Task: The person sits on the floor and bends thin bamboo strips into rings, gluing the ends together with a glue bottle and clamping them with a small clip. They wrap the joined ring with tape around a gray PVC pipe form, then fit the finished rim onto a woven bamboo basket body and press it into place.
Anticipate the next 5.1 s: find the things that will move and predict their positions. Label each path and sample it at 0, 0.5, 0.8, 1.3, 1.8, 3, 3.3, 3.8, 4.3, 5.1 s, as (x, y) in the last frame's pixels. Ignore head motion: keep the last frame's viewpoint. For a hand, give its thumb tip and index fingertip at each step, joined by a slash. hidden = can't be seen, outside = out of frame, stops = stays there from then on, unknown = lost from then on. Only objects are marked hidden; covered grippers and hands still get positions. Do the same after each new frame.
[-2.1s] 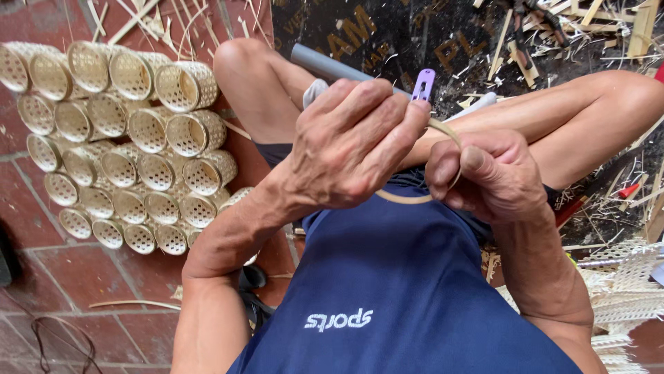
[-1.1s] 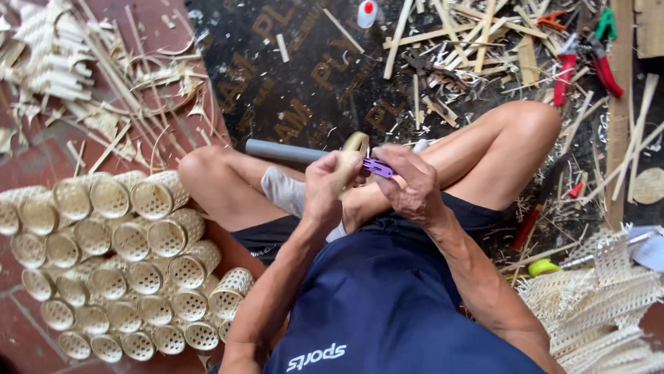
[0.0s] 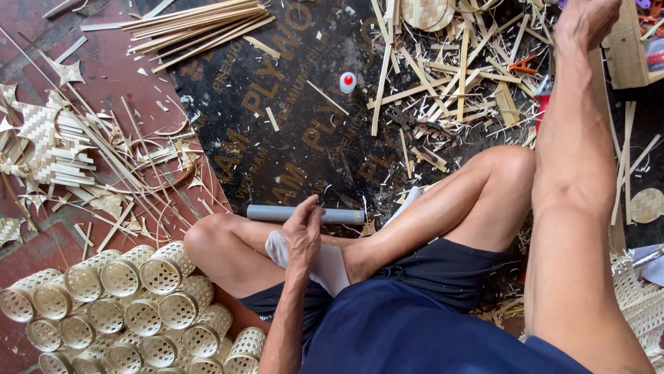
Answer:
gray PVC pipe: (305, 215) (305, 215) (312, 205) (302, 179) (303, 226) (294, 270) (309, 300) (362, 306) (297, 243) (349, 305)
thin bamboo strip: hidden hidden hidden hidden (376, 196) (342, 312) (349, 279) (239, 282) (363, 291) (310, 294)
left hand: (318, 210)/(315, 196) (305, 183)/(302, 170) (343, 208)/(344, 200) (330, 178)/(323, 159) (309, 220)/(314, 195) (278, 291)/(309, 268) (283, 334)/(323, 304) (330, 322)/(352, 293) (296, 257)/(290, 223) (338, 322)/(341, 273)
right hand: outside/(575, 10) outside outside outside (464, 195)/(463, 186) (386, 346)/(397, 325) (381, 243)/(376, 237) (270, 302)/(261, 300) (366, 319)/(368, 295) (323, 278)/(309, 278)

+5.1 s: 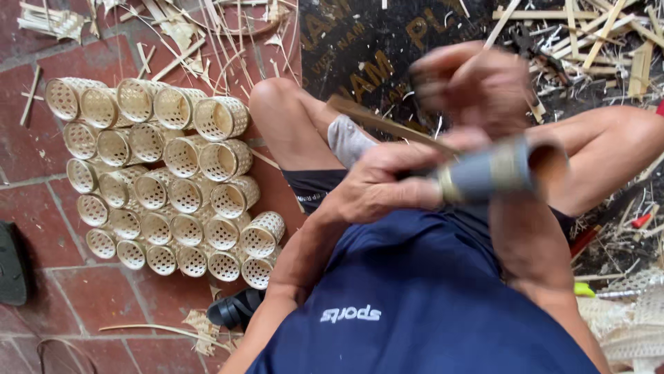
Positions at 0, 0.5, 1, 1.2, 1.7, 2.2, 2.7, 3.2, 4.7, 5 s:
gray PVC pipe: (456, 181) (389, 99) (429, 124) (442, 174) (455, 194) (453, 195) (428, 165) (406, 148) (375, 99) (375, 99)
thin bamboo strip: (431, 145) (436, 96) (444, 128) (447, 165) (448, 192) (447, 201) (434, 160) (477, 152) (454, 210) (451, 209)
left hand: (438, 195)/(457, 148) (424, 97)/(424, 54) (424, 142)/(432, 102) (420, 159)/(449, 161) (426, 171)/(473, 211) (437, 193)/(474, 245) (427, 147)/(464, 191) (412, 172)/(421, 145) (438, 231)/(450, 210) (436, 232)/(449, 211)
right hand: (498, 101)/(459, 113) (470, 132)/(470, 139) (484, 142)/(491, 151) (480, 160)/(485, 154) (463, 193)/(479, 131) (467, 218)/(463, 162) (461, 152)/(453, 96) (496, 129)/(491, 115) (469, 242)/(482, 217) (472, 238)/(480, 217)

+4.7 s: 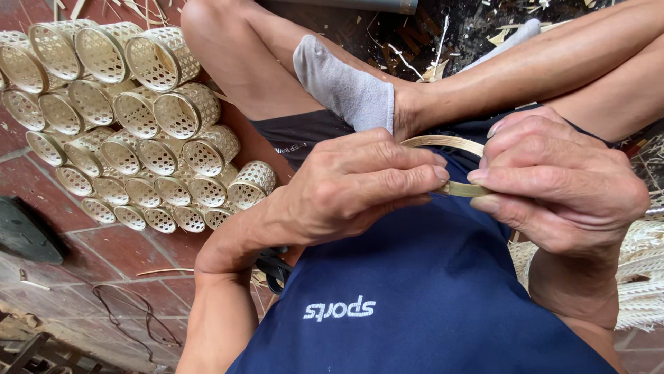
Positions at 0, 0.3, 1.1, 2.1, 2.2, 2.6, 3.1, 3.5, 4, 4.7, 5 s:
thin bamboo strip: (446, 166) (441, 166) (444, 144) (446, 88) (455, 91) (462, 101) (468, 107) (453, 96) (443, 92) (377, 77) (364, 74)
left hand: (423, 197)/(437, 172) (420, 198)/(435, 173) (414, 182)/(446, 161) (432, 157)/(425, 143) (447, 163)/(443, 150) (435, 176)/(453, 161) (446, 166)/(443, 150) (437, 161)/(441, 140) (416, 163)/(420, 133) (383, 116)/(381, 89) (382, 115)/(378, 86)
right hand: (466, 208)/(486, 174) (470, 205)/(483, 176) (454, 190)/(475, 165) (483, 144)/(477, 110) (468, 160)/(464, 142) (499, 175)/(480, 170) (493, 157)/(465, 136) (495, 146)/(471, 156) (438, 159)/(451, 149) (397, 95)/(399, 98) (383, 107)/(389, 105)

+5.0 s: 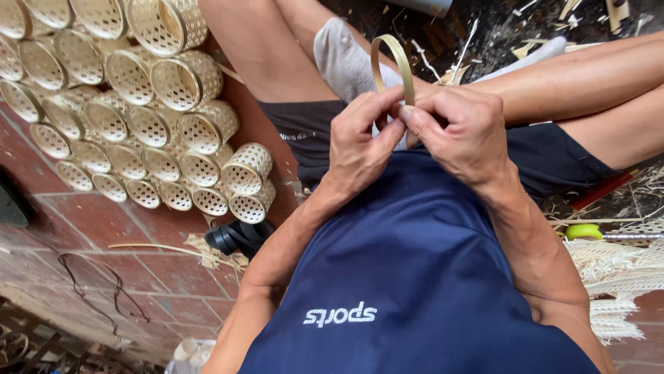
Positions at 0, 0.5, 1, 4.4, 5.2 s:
thin bamboo strip: (392, 73) (400, 12) outside (474, 34) (517, 70)
orange clip: hidden hidden hidden outside (547, 138)
left hand: (403, 118)/(404, 88) (413, 85)/(412, 47) (406, 56)/outside (467, 101)/(476, 54) (497, 149)/(534, 104)

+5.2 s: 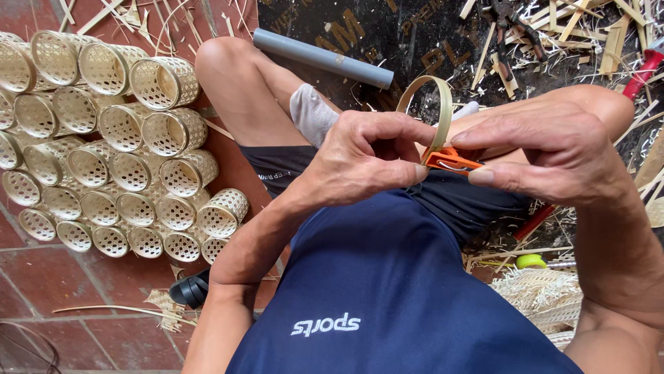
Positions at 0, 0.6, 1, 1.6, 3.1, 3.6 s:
thin bamboo strip: (424, 117) (436, 121) (436, 129) (415, 206) (418, 157) (451, 149)
orange clip: (451, 161) (464, 162) (471, 159) (433, 147) (415, 88) (431, 103)
left hand: (421, 170)/(439, 139) (401, 166)/(423, 132) (379, 155)/(392, 115) (421, 180)/(446, 156) (407, 117)/(416, 98) (406, 123)/(421, 95)
right hand: (480, 179)/(467, 142) (481, 184)/(465, 150) (500, 170)/(486, 145) (428, 122)/(424, 152) (471, 152)/(445, 176) (522, 134)/(484, 157)

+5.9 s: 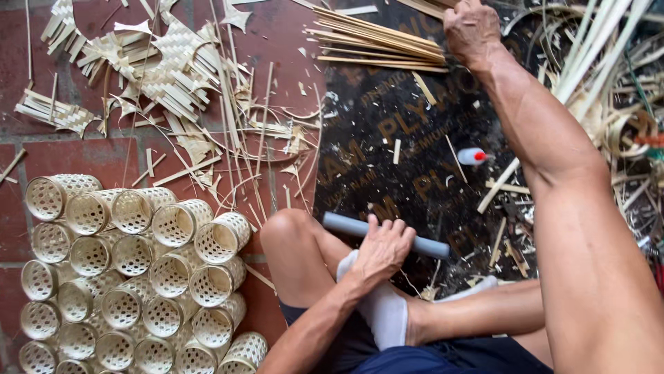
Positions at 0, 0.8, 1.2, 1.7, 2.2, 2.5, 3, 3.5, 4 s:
gray PVC pipe: (386, 235) (408, 246) (445, 313) (447, 332) outside outside (434, 294) outside outside
thin bamboo strip: hidden (505, 252) outside outside outside (426, 365) (453, 367) outside outside
left hand: (404, 242)/(409, 235) (404, 240)/(414, 213) (435, 304)/(440, 280) (425, 321)/(444, 337) outside outside (446, 292)/(441, 262) outside outside
right hand: (444, 12)/(450, 16) (629, 276)/(621, 277) (572, 369)/(566, 364) outside (524, 367)/(531, 359) outside outside/(476, 368) outside/(530, 373) outside

